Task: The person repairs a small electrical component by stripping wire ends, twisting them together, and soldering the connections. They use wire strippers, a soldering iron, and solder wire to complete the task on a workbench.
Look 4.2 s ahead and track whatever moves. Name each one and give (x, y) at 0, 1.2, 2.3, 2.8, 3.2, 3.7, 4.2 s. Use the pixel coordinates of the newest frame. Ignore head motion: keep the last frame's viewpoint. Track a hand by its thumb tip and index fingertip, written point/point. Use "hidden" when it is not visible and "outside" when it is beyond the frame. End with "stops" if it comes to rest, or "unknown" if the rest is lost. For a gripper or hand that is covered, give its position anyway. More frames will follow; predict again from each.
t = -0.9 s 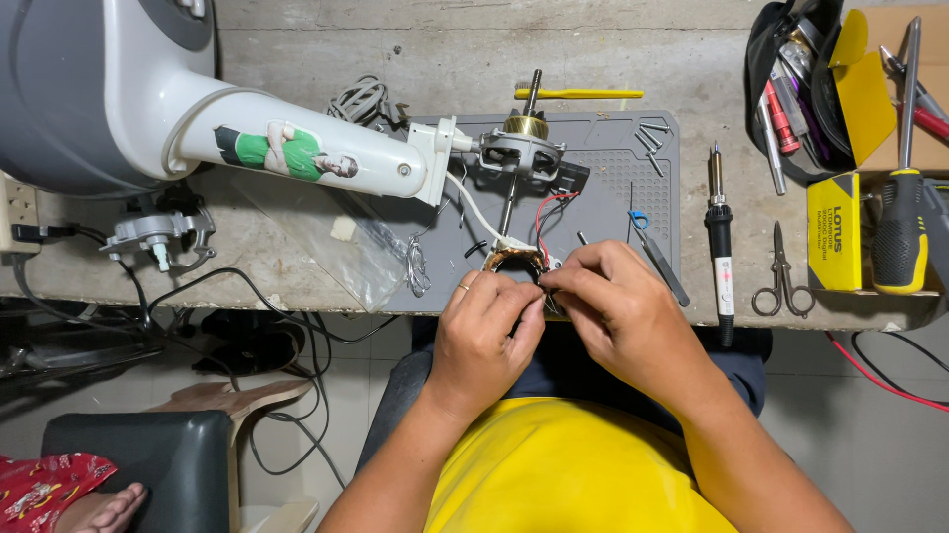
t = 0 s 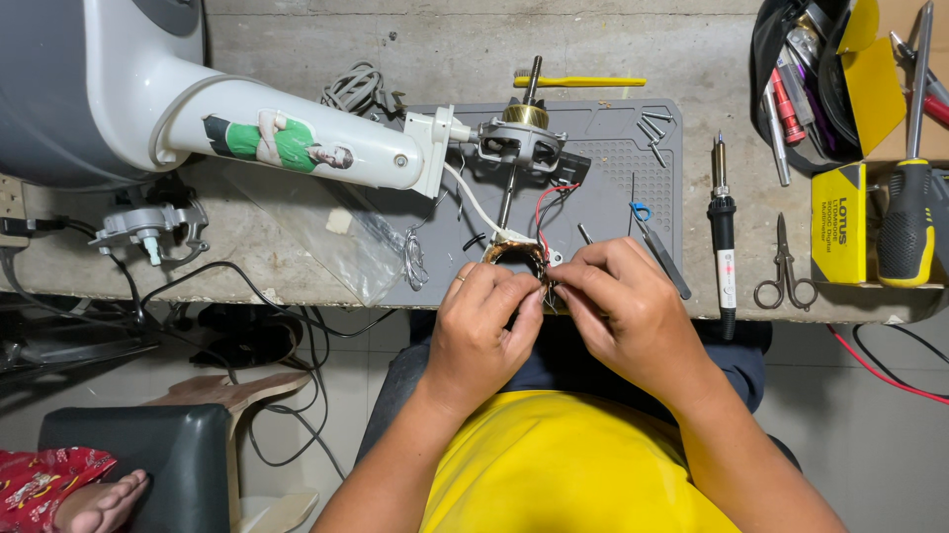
right hand: (562, 281)/(551, 278) (554, 273)/(547, 277) (554, 272)/(549, 276) (578, 286)/(572, 285) (563, 284)/(555, 280) stops

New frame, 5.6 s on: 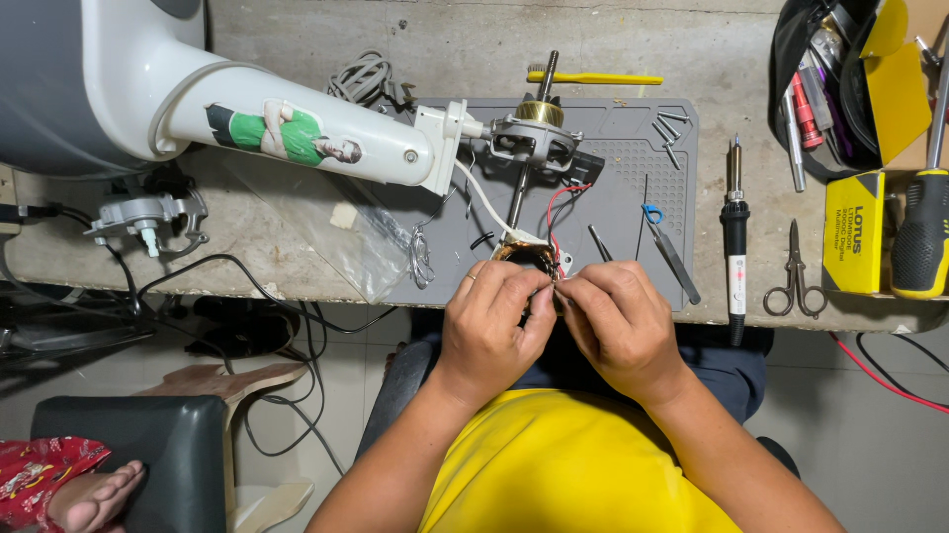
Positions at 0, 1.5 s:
copper-wound motor stator with wire leads: (525, 265) (544, 271)
right hand: (566, 283)/(560, 283) (624, 321)/(625, 310)

